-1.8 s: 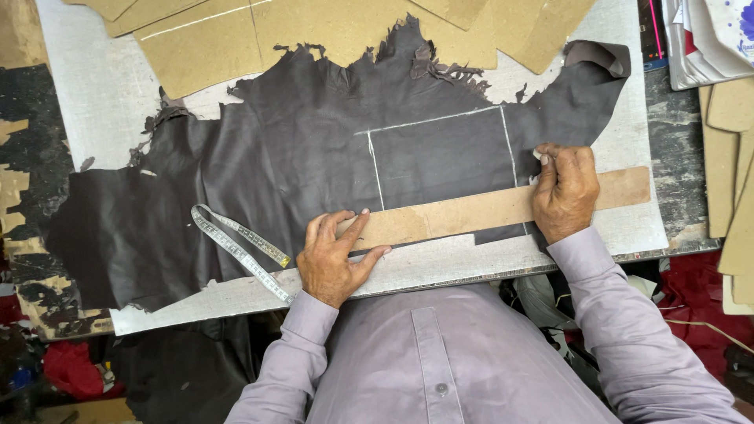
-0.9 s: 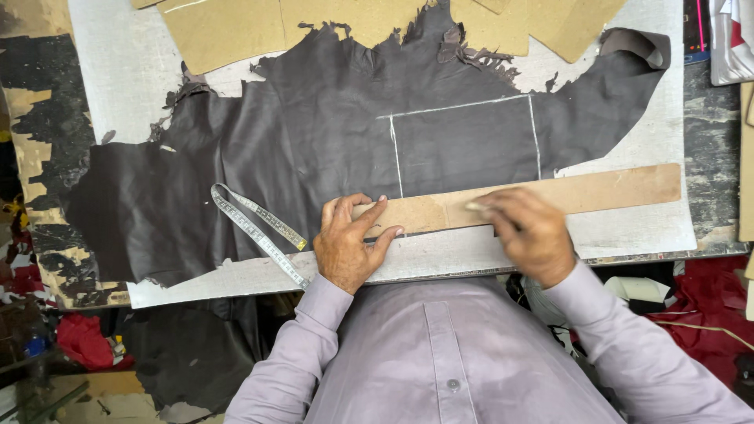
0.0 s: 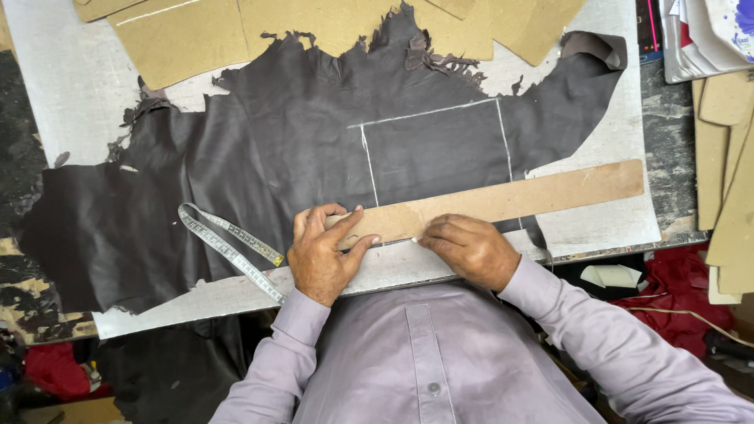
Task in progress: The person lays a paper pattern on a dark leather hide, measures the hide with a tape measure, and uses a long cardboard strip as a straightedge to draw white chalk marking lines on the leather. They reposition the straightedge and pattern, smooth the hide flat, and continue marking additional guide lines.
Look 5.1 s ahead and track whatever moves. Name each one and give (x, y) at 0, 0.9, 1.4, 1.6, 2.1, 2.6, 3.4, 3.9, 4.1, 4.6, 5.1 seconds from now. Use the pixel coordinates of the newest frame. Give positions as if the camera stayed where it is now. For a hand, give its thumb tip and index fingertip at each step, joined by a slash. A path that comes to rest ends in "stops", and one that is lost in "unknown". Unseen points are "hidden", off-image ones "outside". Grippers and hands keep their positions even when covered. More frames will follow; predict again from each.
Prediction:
dark leather hide: (306, 165) (306, 165) (306, 165) (306, 165) (306, 165) (306, 165) (306, 165) (306, 165) (313, 163) (290, 163) (269, 156)
long cardboard straightedge strip: (483, 205) (487, 205) (489, 202) (486, 201) (473, 207) (481, 212) outside outside stops
white chalk piece: (416, 240) (537, 216) (478, 224) (447, 230) (606, 154) (613, 129) (643, 125) stops
white tape measure: (220, 241) (220, 241) (220, 241) (220, 241) (220, 241) (220, 241) (86, 232) (193, 213) (192, 217) (84, 201) (84, 201)
left hand: (379, 240)/(361, 211) (382, 242)/(362, 214) (380, 240)/(362, 211) (381, 240)/(361, 211) (379, 241)/(357, 212) (376, 243)/(357, 220) outside (226, 89)/(187, 56) (229, 115)/(203, 100) (168, 115)/(157, 110) (199, 104)/(172, 70)
right hand: (436, 248)/(424, 238) (546, 226)/(544, 222) (488, 231)/(487, 230) (457, 236)/(456, 234) (597, 157)/(590, 148) (598, 134)/(599, 140) (670, 13)/(707, 12) (539, 184)/(555, 160) (524, 213)/(541, 188) (492, 228)/(488, 211) (481, 29)/(509, 13)

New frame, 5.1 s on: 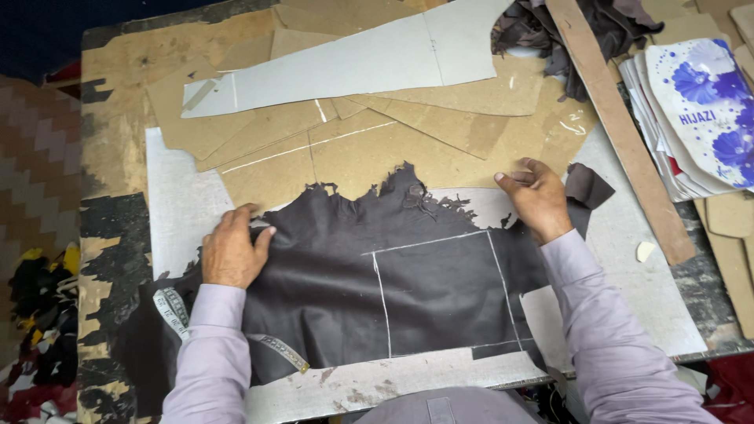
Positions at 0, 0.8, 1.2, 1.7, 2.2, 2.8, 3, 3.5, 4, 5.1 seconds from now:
dark leather hide: (336, 283) (330, 304) (330, 304) (330, 304) (330, 304) (376, 292) (380, 296) (363, 311) (332, 233) (351, 219)
curved brown pattern with white line: (365, 159) (350, 177) (353, 218) (381, 190) (564, 125) (569, 98) stops
left hand: (274, 232)/(257, 208) (275, 216)/(252, 195) (288, 252)/(246, 221) (258, 197)/(241, 150) (342, 245)/(313, 211) (325, 226)/(297, 201) (321, 231)/(307, 222) (305, 229)/(299, 225) (248, 225)/(237, 224) (392, 298)/(402, 280)
right hand: (496, 172)/(518, 157) (478, 213)/(465, 194) (487, 277)/(469, 261) (533, 244)/(517, 207) (558, 194)/(576, 169) (525, 303)/(553, 274) (526, 318)/(544, 294) (557, 345)/(556, 332) (502, 140)/(506, 93) (478, 155)/(485, 147)

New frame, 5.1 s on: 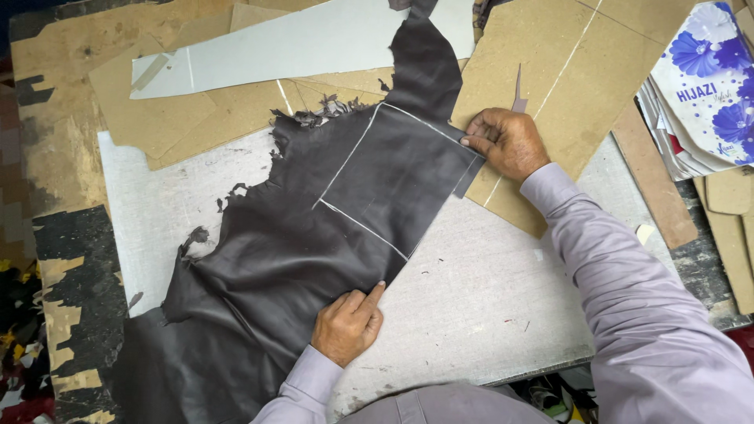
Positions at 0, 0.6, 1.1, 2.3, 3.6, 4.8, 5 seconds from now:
dark leather hide: (306, 241) (302, 249) (298, 260) (305, 257) (369, 224) (389, 218) (391, 218)
left hand: (373, 303)/(382, 283) (381, 309)/(394, 283) (383, 304)/(395, 281) (387, 302)/(396, 277) (409, 285)/(420, 260) stops
right hand: (458, 141)/(465, 131) (461, 133)/(464, 131) (461, 134)/(465, 130) (473, 130)/(470, 125) (472, 103)/(481, 105) stops

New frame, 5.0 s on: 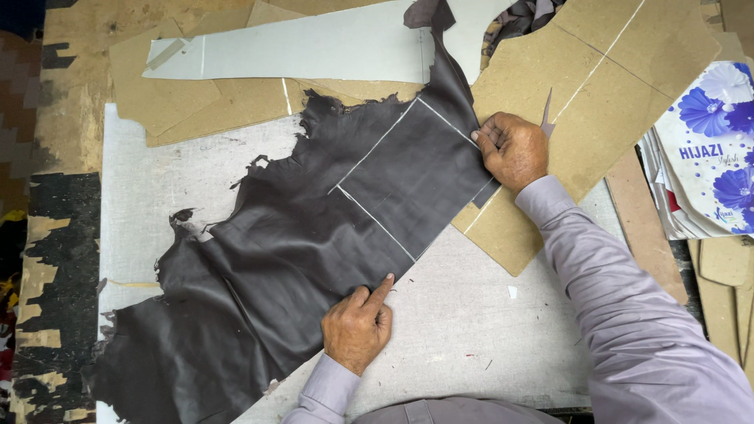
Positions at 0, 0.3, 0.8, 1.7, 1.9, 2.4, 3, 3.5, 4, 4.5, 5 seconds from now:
dark leather hide: (312, 233) (313, 234) (312, 233) (312, 219) (309, 219) (311, 233) (308, 234) (306, 236) (308, 240) (310, 237) (299, 242)
long cardboard straightedge strip: (642, 224) (642, 224) (642, 224) (642, 224) (642, 224) (653, 193) outside (683, 198) (609, 211) (636, 185) (601, 187)
left hand: (376, 301)/(389, 277) (377, 301)/(390, 278) (377, 301)/(390, 277) (353, 310)/(366, 283) (350, 320)/(365, 293) (357, 320)/(369, 292) (351, 322)/(366, 296) (303, 354)/(310, 311) (275, 367)/(281, 319) (214, 293)/(127, 292) (157, 294)/(127, 301)
right hand: (471, 133)/(479, 133) (470, 131)/(479, 131) (470, 131)/(479, 131) (496, 154)/(510, 139) (578, 206)/(609, 181) (637, 230)/(687, 202) (719, 254)/outside (725, 231)/outside (679, 198)/(707, 201) (591, 211)/(598, 143) (605, 226)/(594, 167)

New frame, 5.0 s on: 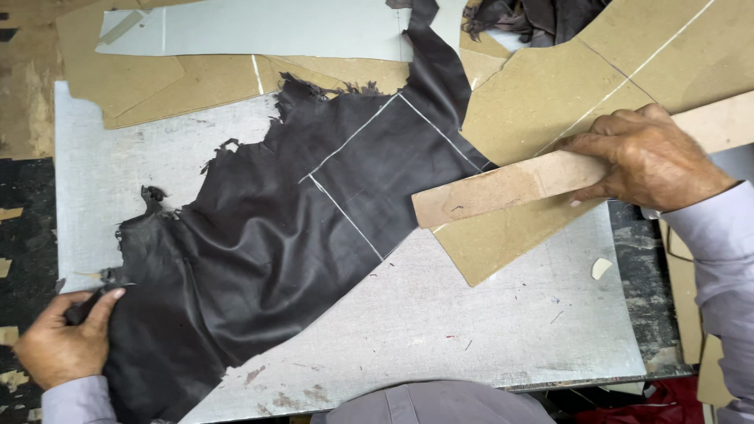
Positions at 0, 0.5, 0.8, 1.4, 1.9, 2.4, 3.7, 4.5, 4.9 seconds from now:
dark leather hide: (277, 230) (242, 233) (234, 223) stops
long cardboard straightedge strip: (577, 167) (523, 156) (480, 161) (469, 163) (468, 165) (481, 171) (452, 172) (445, 171) (452, 171)
white chalk piece: (601, 269) (601, 269) (601, 269) (601, 269) (601, 269) (601, 269) (365, 273) (326, 237) (379, 306)
left hand: (123, 287)/(89, 295) (34, 309)/outside (260, 275)/(248, 257) (352, 267)/(324, 231) (352, 263)/(334, 235) (354, 251)/(350, 238) (350, 232)/(370, 222) stops
right hand: (580, 206)/(571, 147) (475, 187)/(483, 163) (439, 188)/(456, 163) (430, 184)/(448, 164) (431, 184)/(447, 161) (459, 243)/(453, 230) (366, 282)/(365, 265) (330, 249)/(328, 239) (384, 314)/(386, 299)

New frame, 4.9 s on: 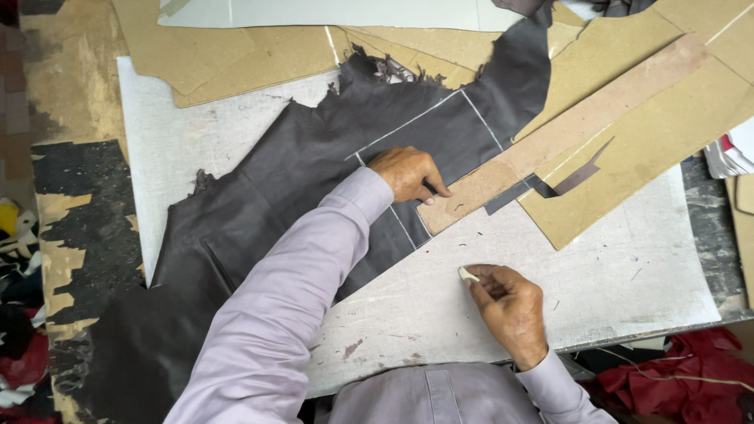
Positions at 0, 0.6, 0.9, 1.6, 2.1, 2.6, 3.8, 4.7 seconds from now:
dark leather hide: (300, 188) (300, 188) (300, 188) (315, 206) (345, 201) (347, 198) (341, 219) (339, 214)
long cardboard straightedge strip: (563, 133) (563, 134) (582, 113) (655, 33) stops
white chalk piece: (468, 274) (485, 268) stops
left hand: (430, 205)/(448, 194) (422, 221)/(415, 176) (408, 258)/(396, 234) (402, 252)/(400, 247) (441, 236)/(438, 231) (371, 233)/(332, 229) (217, 287)/(202, 309) (213, 285)/(206, 308)
right hand: (472, 282)/(472, 268) (524, 189)/(503, 152) (548, 161)/(535, 112) (517, 154)/(519, 128) (548, 118)/(555, 93) (539, 136)/(551, 121) (543, 130)/(542, 126) (547, 128)/(548, 125)

